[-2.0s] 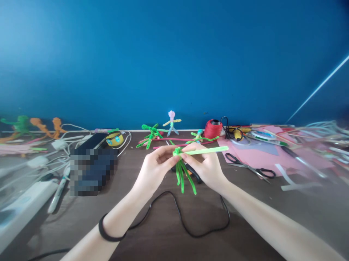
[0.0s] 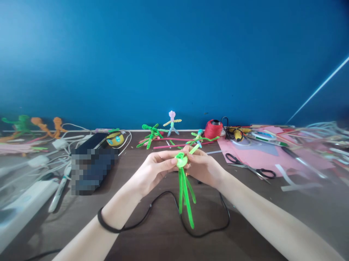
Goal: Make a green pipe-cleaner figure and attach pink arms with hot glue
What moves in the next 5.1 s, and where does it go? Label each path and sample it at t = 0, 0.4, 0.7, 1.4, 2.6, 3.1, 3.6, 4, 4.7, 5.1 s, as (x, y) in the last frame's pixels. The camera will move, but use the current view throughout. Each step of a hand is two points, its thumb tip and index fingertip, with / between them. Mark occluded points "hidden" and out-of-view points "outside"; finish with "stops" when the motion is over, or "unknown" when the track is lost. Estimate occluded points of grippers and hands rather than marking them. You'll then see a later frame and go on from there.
green pipe-cleaner figure with light green wrapping: (183, 175) (177, 171) (176, 167) (165, 160) (170, 171) (172, 175) stops
black hot glue gun: (191, 170) (191, 170) (191, 170) (188, 165) (199, 155) (194, 162) stops
left hand: (179, 161)/(187, 151) (175, 157)/(178, 151) (174, 155)/(175, 149) (160, 147)/(161, 141) (167, 156)/(171, 152) (171, 160)/(174, 156) stops
right hand: (187, 155)/(190, 158) (187, 155)/(192, 156) (183, 163)/(193, 161) (183, 166)/(187, 162) (191, 162)/(190, 166) (185, 167)/(189, 174) (185, 169)/(192, 176) (185, 170)/(191, 174) (185, 170)/(192, 177) (185, 170)/(188, 174)

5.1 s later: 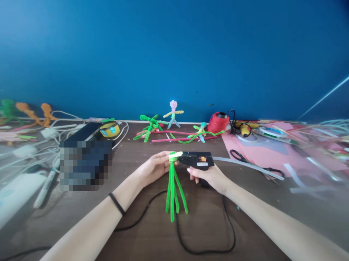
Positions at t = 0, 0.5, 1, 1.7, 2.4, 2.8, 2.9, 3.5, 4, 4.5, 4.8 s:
green pipe-cleaner figure with light green wrapping: (172, 177) (169, 174) (171, 176) (181, 180) (182, 180) (182, 178) stops
black hot glue gun: (199, 162) (201, 153) (196, 159) (196, 156) stops
left hand: (171, 158)/(174, 155) (167, 157)/(173, 151) (167, 159)/(174, 152) (180, 160)/(184, 157) (180, 160)/(186, 156) (181, 160)/(185, 155) (182, 160)/(186, 156) (186, 158)/(188, 155) (185, 157)/(188, 155) (188, 156)/(194, 153) (189, 158)/(194, 154)
right hand: (188, 170)/(191, 175) (199, 153)/(193, 159) (196, 155)/(209, 177) (189, 174)/(191, 162) (196, 158)/(200, 163) (194, 158)/(198, 163) stops

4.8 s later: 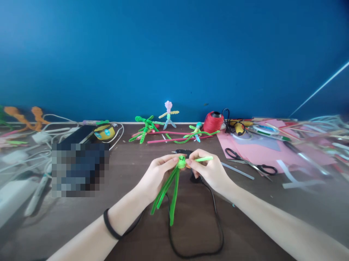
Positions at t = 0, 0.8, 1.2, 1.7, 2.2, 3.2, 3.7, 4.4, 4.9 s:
green pipe-cleaner figure with light green wrapping: (174, 178) (175, 180) (175, 179) (173, 177) (167, 176) (176, 188) (170, 183) (169, 177) (169, 177)
black hot glue gun: (189, 156) (189, 156) (189, 156) (189, 156) (192, 160) (190, 155) (192, 158) (203, 151) (198, 157)
left hand: (181, 159)/(186, 155) (181, 160)/(182, 161) (182, 160)/(181, 164) (181, 160)/(182, 160) (171, 158)/(175, 157) (187, 172)/(188, 172) (175, 166)/(177, 163) (171, 161)/(172, 160) (172, 161)/(171, 161)
right hand: (186, 161)/(192, 165) (188, 162)/(191, 166) (187, 163)/(193, 167) (186, 166)/(190, 166) (187, 166)/(199, 170) (186, 168)/(175, 168) (190, 163)/(202, 170) (203, 166)/(195, 161) (195, 166)/(202, 175)

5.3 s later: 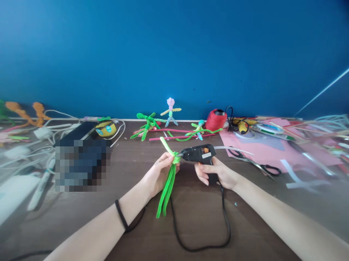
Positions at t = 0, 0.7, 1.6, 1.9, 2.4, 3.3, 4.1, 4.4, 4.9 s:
green pipe-cleaner figure with light green wrapping: (171, 174) (171, 174) (171, 174) (170, 175) (169, 174) (174, 179) (177, 181) (177, 180) (174, 177)
black hot glue gun: (202, 155) (202, 155) (202, 156) (201, 156) (201, 153) (193, 158) stops
left hand: (174, 159)/(172, 159) (174, 158)/(173, 158) (174, 158)/(172, 158) (173, 157)/(172, 158) (171, 156)/(172, 156) (180, 163)/(180, 161) (184, 164)/(182, 164) (184, 163)/(181, 164) (179, 160)/(179, 161)
right hand: (198, 168)/(205, 173) (197, 169)/(206, 174) (197, 170)/(202, 175) (197, 169)/(200, 175) (200, 154)/(191, 155) (199, 155)/(199, 158) (196, 161)/(194, 164) (199, 156)/(197, 161) (197, 157)/(201, 161)

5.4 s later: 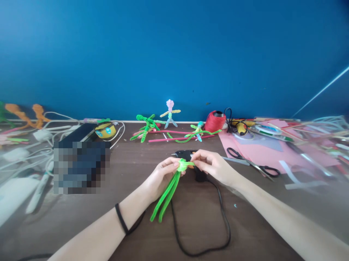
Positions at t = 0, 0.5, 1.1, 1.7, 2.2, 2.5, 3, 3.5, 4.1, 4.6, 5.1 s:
green pipe-cleaner figure with light green wrapping: (174, 181) (176, 183) (177, 183) (179, 183) (179, 182) (180, 181) (184, 167) (185, 168) (182, 175) stops
left hand: (179, 164)/(181, 163) (182, 163)/(183, 165) (181, 162)/(185, 164) (189, 166)/(188, 164) (190, 165)/(191, 162) (190, 163)/(191, 160) (198, 166)/(194, 157) (196, 165)/(196, 154) (192, 162)/(191, 159) (192, 161)/(192, 157) (191, 160)/(191, 156)
right hand: (193, 162)/(193, 165) (193, 160)/(192, 168) (191, 164)/(199, 177) (192, 168)/(200, 178) (192, 167)/(201, 178) (194, 163)/(200, 170) (198, 165)/(203, 170) (199, 165)/(200, 164) stops

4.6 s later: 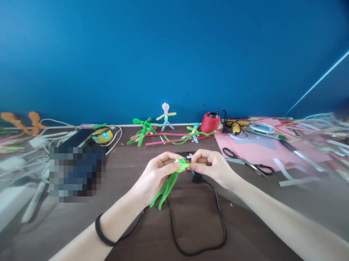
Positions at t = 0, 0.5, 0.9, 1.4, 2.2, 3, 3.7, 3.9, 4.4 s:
green pipe-cleaner figure with light green wrapping: (173, 177) (174, 179) (175, 183) (176, 187) (177, 178) (172, 178) (158, 169) (159, 170) (167, 178)
black hot glue gun: (188, 159) (188, 159) (188, 159) (188, 159) (188, 159) (188, 159) (189, 152) (194, 157) (195, 160)
left hand: (182, 163)/(183, 160) (181, 162)/(181, 159) (182, 165)/(182, 166) (184, 172)/(186, 171) (184, 164)/(182, 168) (175, 160)/(175, 162) (158, 150)/(161, 151) (160, 151)/(162, 153) (166, 156)/(167, 158)
right hand: (190, 166)/(192, 167) (189, 166)/(192, 167) (189, 170)/(195, 170) (191, 180)/(193, 176) (190, 174)/(195, 171) (194, 156)/(196, 167) (192, 159)/(190, 162) (197, 170)/(189, 172) (197, 172)/(193, 174)

